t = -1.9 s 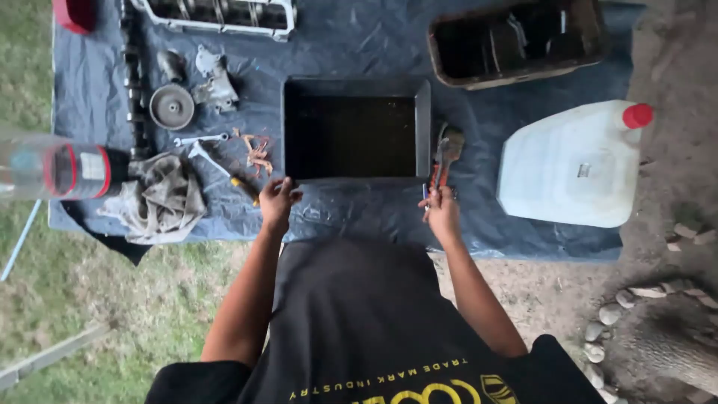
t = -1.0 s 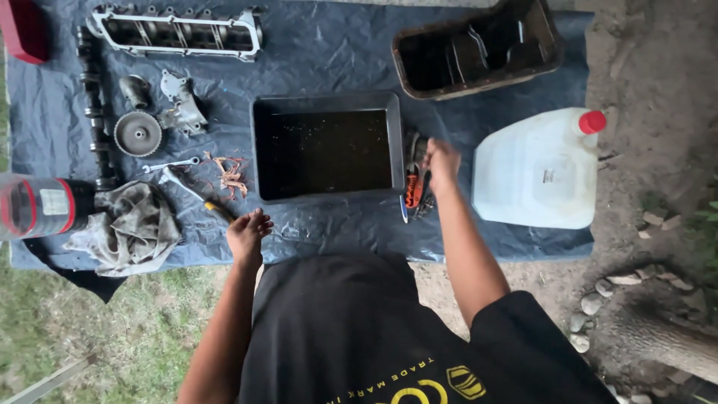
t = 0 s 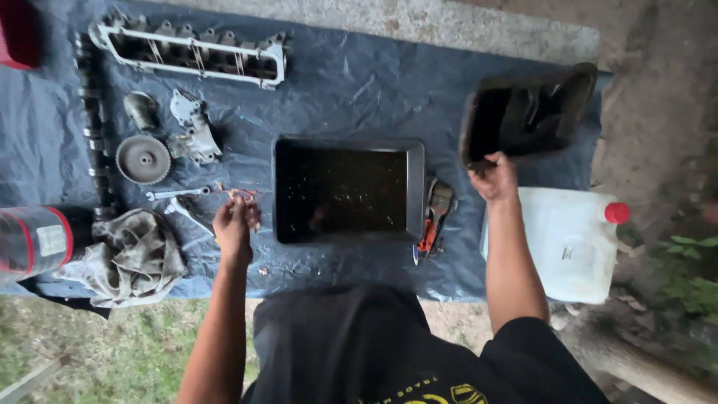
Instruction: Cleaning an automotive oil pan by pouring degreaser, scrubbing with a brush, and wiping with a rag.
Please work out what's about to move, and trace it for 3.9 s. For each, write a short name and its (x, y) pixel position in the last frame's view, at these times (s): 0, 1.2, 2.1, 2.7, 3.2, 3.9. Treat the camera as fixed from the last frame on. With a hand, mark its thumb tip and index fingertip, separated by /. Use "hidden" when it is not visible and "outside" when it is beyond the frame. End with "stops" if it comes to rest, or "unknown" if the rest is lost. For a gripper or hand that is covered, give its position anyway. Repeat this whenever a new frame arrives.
rusty metal oil pan: (525, 117) (395, 177) (352, 187) (342, 184) (346, 194) (346, 194)
left hand: (239, 196)/(241, 199) (322, 221)/(319, 214) (264, 164)/(269, 180) (252, 176)/(250, 180) (305, 231)/(312, 199) (352, 252)/(352, 241)
right hand: (484, 147)/(485, 153) (534, 178)/(496, 163) (445, 202)/(437, 203) (477, 212)/(476, 212) (576, 264)/(608, 267) unknown

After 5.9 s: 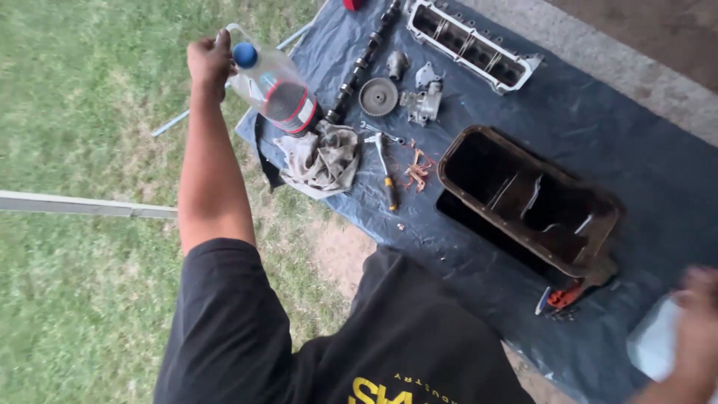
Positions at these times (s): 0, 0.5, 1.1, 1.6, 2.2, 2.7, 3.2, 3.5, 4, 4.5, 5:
clear plastic bottle with red label: (276, 92) (310, 102) (453, 264) (473, 294) (462, 293) (487, 300) (474, 290) (475, 276) (536, 303) (537, 293) (545, 295)
blue bottle cap: (245, 55) (303, 78) (475, 259) (500, 307) (499, 327) (569, 304) (537, 278) (541, 265) hidden hidden hidden
left hand: (225, 29)/(227, 52) (278, 43)/(284, 66) (459, 226)/(454, 237) (476, 266)/(477, 273) (471, 269)/(470, 282) (474, 324)/(489, 297) (472, 333)/(489, 274) (480, 315)/(484, 242) (533, 289)/(514, 224) (532, 253)/(507, 210) (537, 243)/(508, 209)

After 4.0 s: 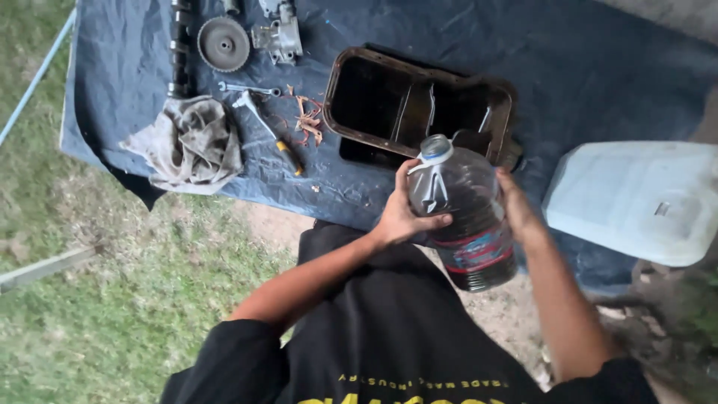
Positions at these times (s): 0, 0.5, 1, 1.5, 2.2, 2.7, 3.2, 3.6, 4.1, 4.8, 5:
clear plastic bottle with red label: (462, 215) (457, 200) (466, 196) (468, 199) (469, 201) (468, 202) (474, 205) (491, 214) (492, 222) (495, 226) (496, 228)
left hand: (452, 221)/(418, 156) (442, 184)/(409, 141) (444, 172)/(409, 138) (439, 169)/(406, 141) (433, 169)/(405, 148) (435, 170)/(407, 149) (457, 171)/(427, 143) (486, 175)/(456, 147) (489, 181)/(460, 157) (485, 185)/(458, 163) (489, 186)/(461, 164)
right hand: (492, 163)/(486, 168) (476, 140)/(461, 160) (487, 137)/(481, 152) (472, 134)/(476, 150) (478, 137)/(476, 148) (472, 143)/(474, 144) (480, 144)/(478, 149) (508, 163)/(498, 174) (509, 175)/(496, 191) stops

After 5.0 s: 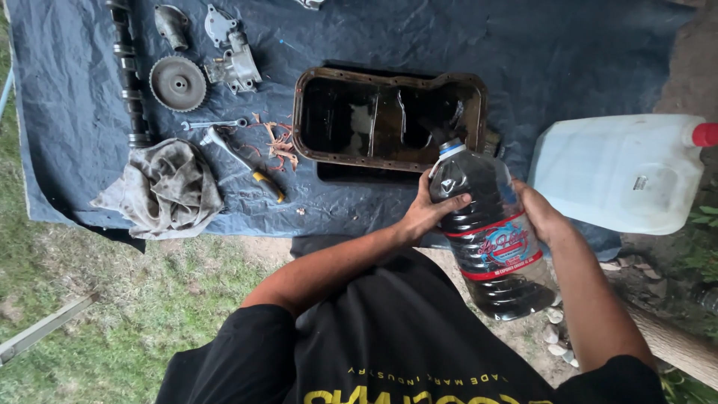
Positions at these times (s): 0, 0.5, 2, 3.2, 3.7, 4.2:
clear plastic bottle with red label: (489, 230) (494, 236) (481, 227) (465, 258) (469, 259) (429, 249)
blue bottle cap: hidden hidden hidden (488, 249) (490, 247) (432, 226)
left hand: (476, 193)/(444, 168) (479, 198)/(447, 172) (484, 220)/(443, 162) (436, 282)/(453, 225) (442, 283)/(455, 227) (418, 278)/(397, 220)
right hand: (499, 176)/(489, 190) (501, 180)/(492, 191) (488, 167)/(478, 179) (498, 271)/(480, 254) (493, 268)/(485, 232) (479, 248)/(484, 216)

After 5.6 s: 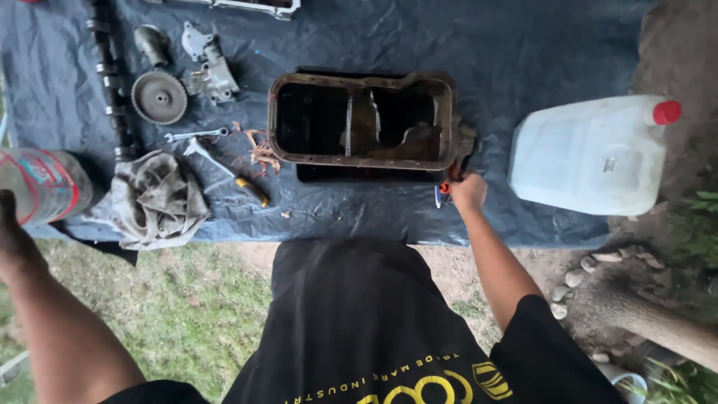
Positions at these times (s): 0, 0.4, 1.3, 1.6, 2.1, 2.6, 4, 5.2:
clear plastic bottle with red label: (40, 186) (22, 188) stops
brush with orange handle: (462, 150) (473, 139) (405, 106) (395, 118) (417, 104) (395, 110) (427, 92) (415, 98)
left hand: (20, 186)/outside (90, 216)/(26, 258) (275, 154)/(262, 146) (275, 155)/(262, 147) (276, 155)/(263, 148) (276, 156)/(264, 149) (277, 155)/(264, 148) (274, 155)/(258, 137)
right hand: (449, 173)/(455, 178) (487, 152)/(489, 154) (400, 105)/(399, 100) (389, 122)/(385, 116) (421, 100)/(419, 93) (386, 117)/(384, 110) (433, 99)/(431, 98) (412, 112)/(414, 113)

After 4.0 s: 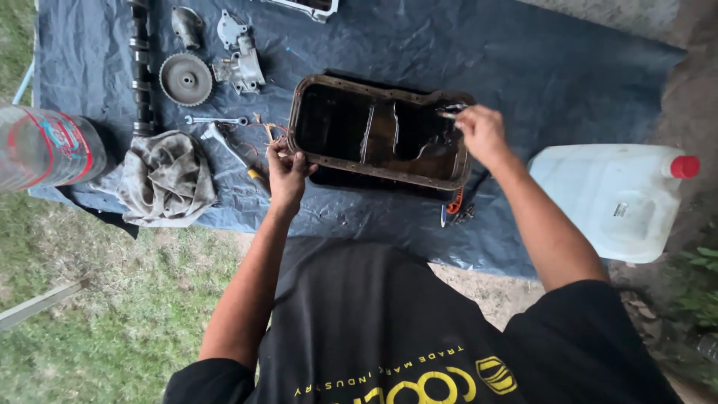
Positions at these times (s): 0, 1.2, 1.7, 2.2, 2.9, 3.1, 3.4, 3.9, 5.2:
brush with orange handle: (452, 113) (440, 118) (440, 128) (416, 122) (417, 123) (417, 119) (445, 121) (450, 116) (428, 120)
right hand: (457, 121)/(456, 119) (435, 131)/(437, 132) (432, 143)/(432, 144) (413, 143)/(411, 144) (415, 141)/(414, 140) (418, 145)/(415, 140) (440, 145)/(438, 143) (445, 122)/(448, 122) (427, 117)/(433, 108)

